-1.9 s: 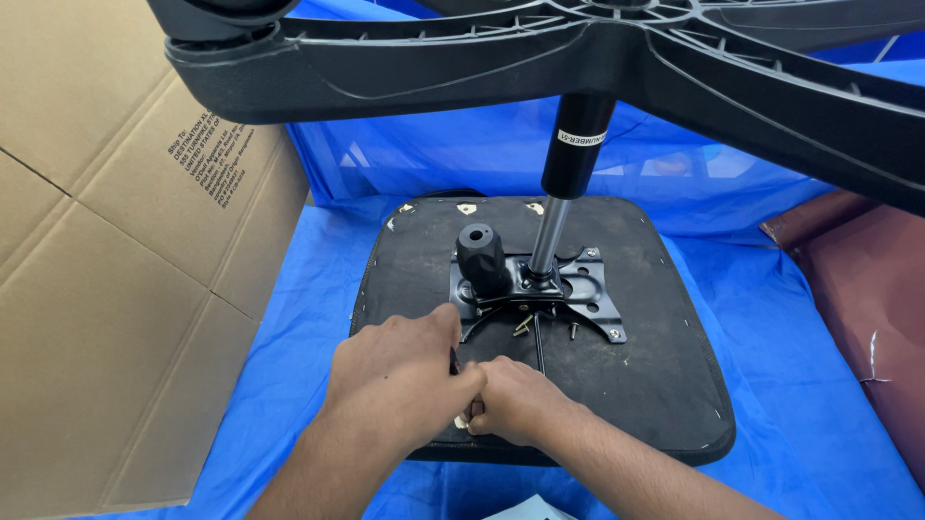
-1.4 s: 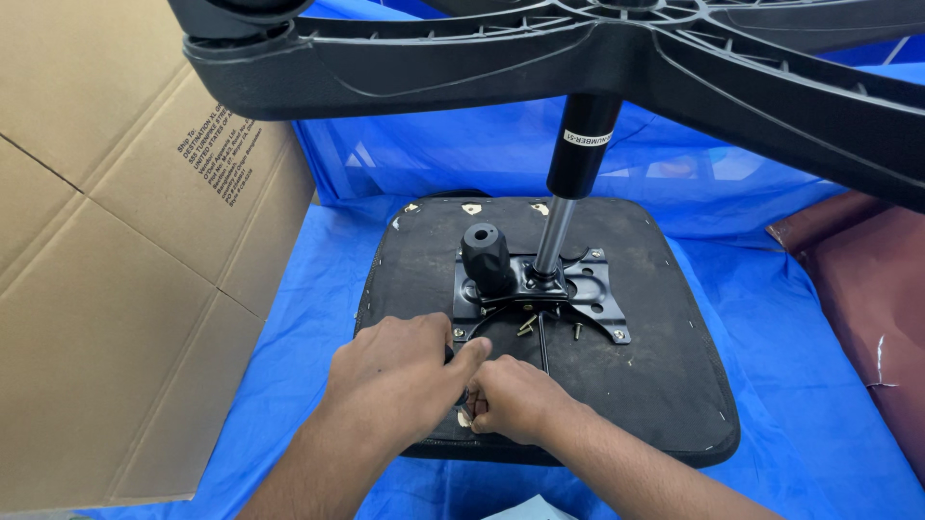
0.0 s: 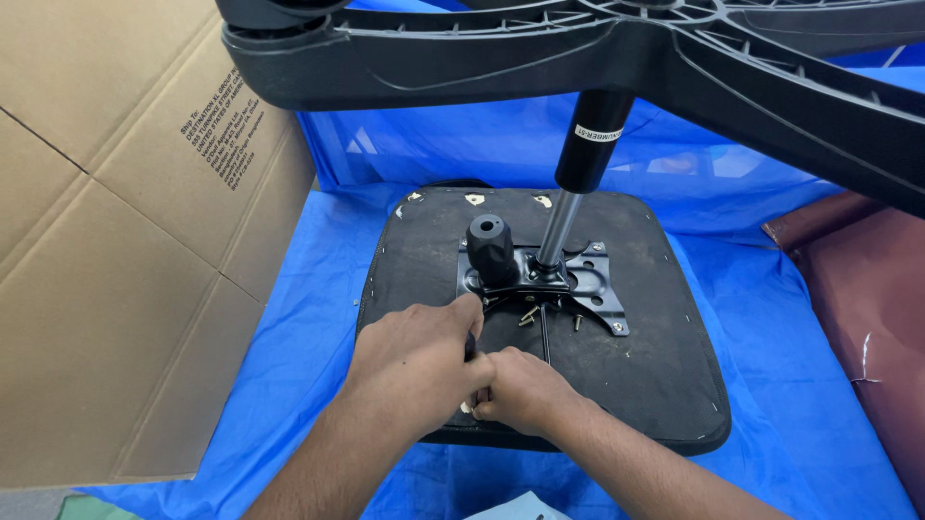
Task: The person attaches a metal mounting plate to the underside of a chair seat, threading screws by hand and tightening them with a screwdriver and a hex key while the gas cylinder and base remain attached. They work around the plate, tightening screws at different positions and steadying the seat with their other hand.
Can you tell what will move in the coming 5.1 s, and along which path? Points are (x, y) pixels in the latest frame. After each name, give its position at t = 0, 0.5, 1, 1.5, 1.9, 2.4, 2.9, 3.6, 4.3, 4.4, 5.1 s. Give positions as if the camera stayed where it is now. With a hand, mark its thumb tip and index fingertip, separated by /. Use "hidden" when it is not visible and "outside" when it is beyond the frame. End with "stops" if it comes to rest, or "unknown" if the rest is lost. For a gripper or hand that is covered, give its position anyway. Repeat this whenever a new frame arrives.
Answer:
black-handled screwdriver: (471, 354) (465, 354) (473, 352) (469, 348) (469, 346) (463, 347) (456, 343) (463, 338) (470, 340) (469, 338) (463, 348)
left hand: (471, 369)/(457, 345) (476, 374)/(464, 347) (481, 355)/(455, 346) (483, 337)/(455, 339) (486, 344)/(455, 341) (464, 347)/(454, 339) (457, 346)/(446, 340) (481, 332)/(457, 337) (482, 351)/(461, 342) (486, 337)/(462, 343) (457, 373)/(449, 342)

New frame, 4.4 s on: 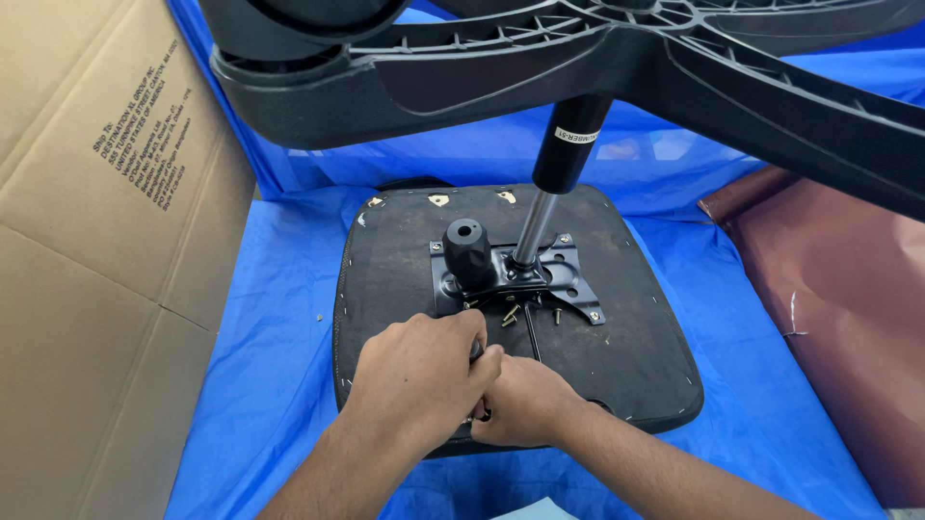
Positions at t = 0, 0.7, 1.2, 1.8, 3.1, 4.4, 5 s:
left hand: (494, 352)/(468, 359) (467, 391)/(452, 359) (481, 353)/(443, 367) (477, 373)/(458, 360) (485, 386)/(468, 359) (478, 390)/(471, 369) (492, 364)/(458, 359)

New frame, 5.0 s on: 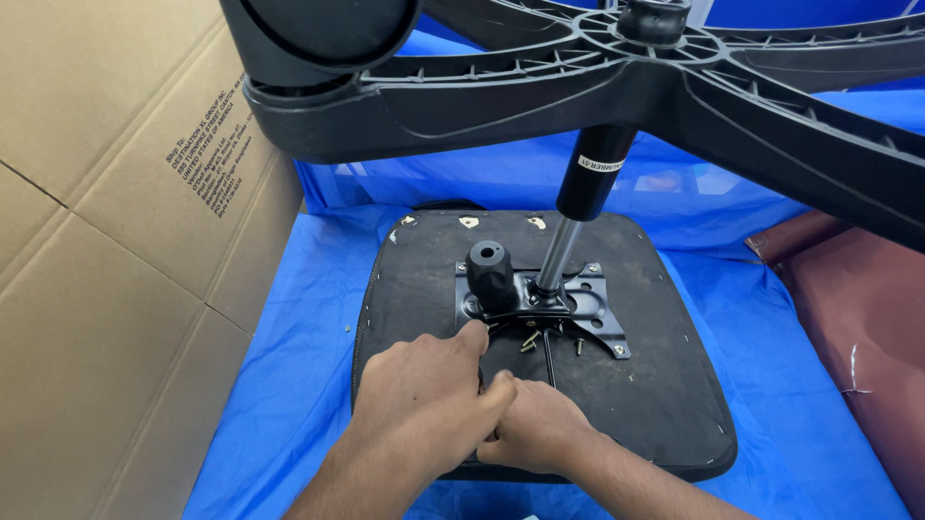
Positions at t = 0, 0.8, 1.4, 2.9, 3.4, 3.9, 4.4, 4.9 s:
left hand: (496, 382)/(464, 374) (490, 397)/(480, 364) (488, 391)/(457, 373) (481, 388)/(467, 366) (488, 383)/(472, 376) (503, 391)/(494, 371) (498, 383)/(463, 385) (492, 383)/(475, 379)
right hand: (490, 442)/(500, 437) (492, 441)/(499, 442) (485, 450)/(498, 439) (486, 439)/(499, 436) (489, 443)/(498, 445) (466, 446)/(492, 436) (491, 444)/(502, 442) (491, 442)/(498, 443)

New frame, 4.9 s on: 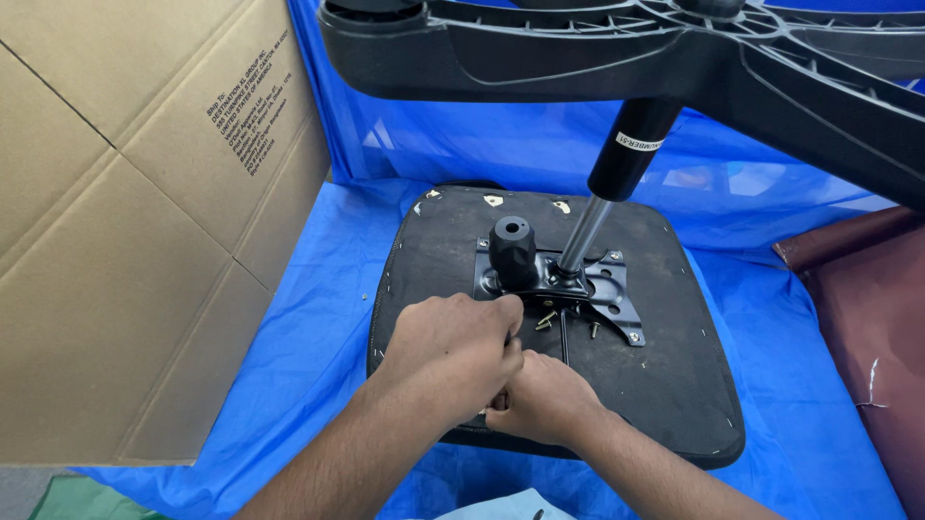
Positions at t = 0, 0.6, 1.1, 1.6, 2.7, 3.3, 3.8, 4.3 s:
black-handled screwdriver: (509, 345) (510, 357) (507, 346) (511, 347) (497, 345) (481, 348) (487, 343) (491, 338)
left hand: (516, 346)/(498, 342) (511, 361)/(492, 342) (523, 343)/(489, 346) (508, 357)/(498, 341) (502, 353)/(489, 342) (477, 362)/(470, 347) (485, 361)/(475, 348) (493, 358)/(483, 338)
right hand: (505, 410)/(512, 411) (498, 411)/(505, 404) (503, 412)/(510, 409) (504, 408)/(515, 411) (500, 416)/(507, 409) (560, 321)/(559, 318) (551, 326)/(551, 326) (496, 352)/(509, 347)

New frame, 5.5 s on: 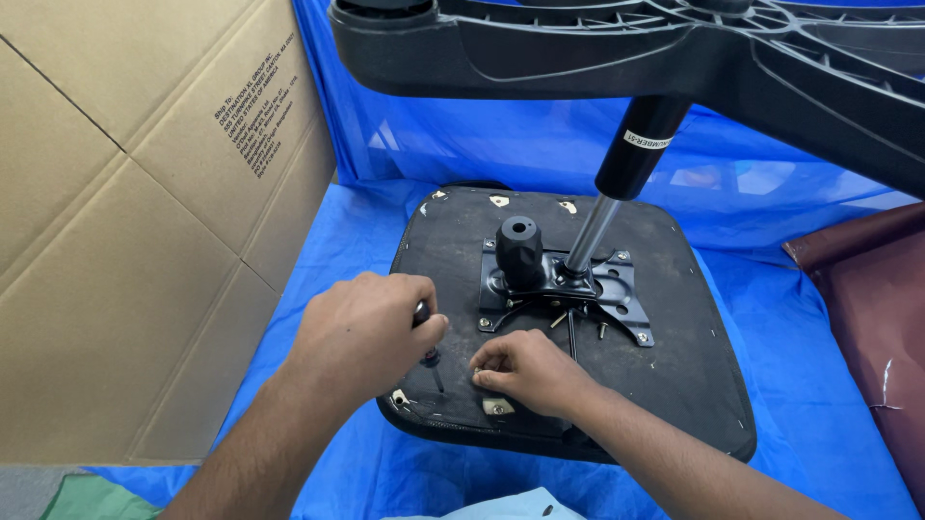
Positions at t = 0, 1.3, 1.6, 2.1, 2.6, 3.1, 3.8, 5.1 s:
black-handled screwdriver: (428, 347) (389, 336) (378, 333) (350, 334) (350, 339) (357, 345) (366, 345) (373, 350)
small brass screw: (476, 373) (442, 381) (437, 372) (394, 390) stops
left hand: (436, 326)/(421, 323) (395, 312)/(378, 308) (380, 312)/(359, 313) (351, 310)/(328, 311) (350, 310)/(328, 313) (362, 319)/(339, 325) (369, 319)/(348, 326) (378, 324)/(349, 337)
right hand: (473, 377)/(472, 372) (444, 378)/(439, 380) (444, 368)/(439, 371) (402, 385)/(399, 384) (399, 386)/(401, 391) (405, 392)/(400, 392) stops

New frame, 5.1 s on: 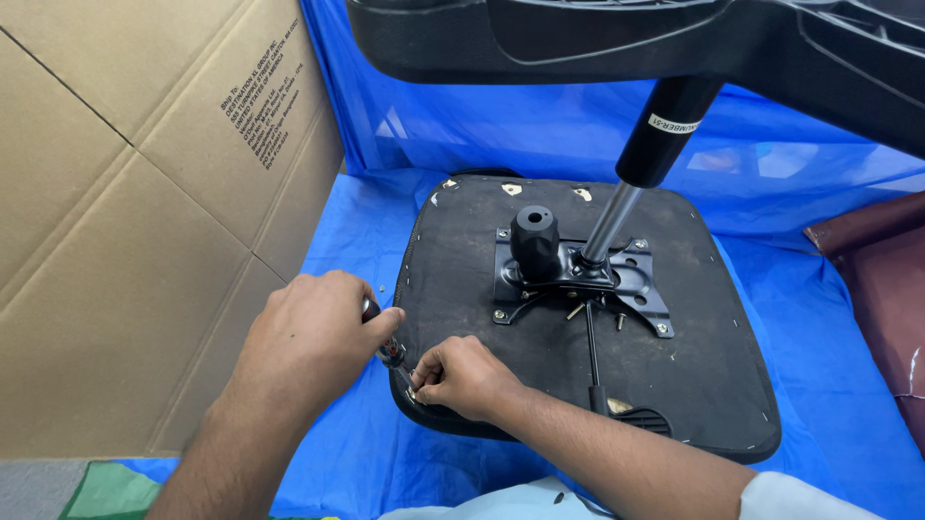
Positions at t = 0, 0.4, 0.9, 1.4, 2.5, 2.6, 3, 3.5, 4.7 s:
black-handled screwdriver: (389, 348) (391, 350) (408, 332) (403, 335) (398, 331) (399, 334) (395, 331) (395, 332) (394, 323)
left hand: (393, 322)/(363, 335) (396, 330)/(371, 328) (416, 354)/(398, 335) (419, 356)/(392, 329) (404, 339)/(388, 325) (406, 349)/(388, 329) (402, 345)/(387, 321) (404, 340)/(380, 327) (418, 323)/(384, 322)

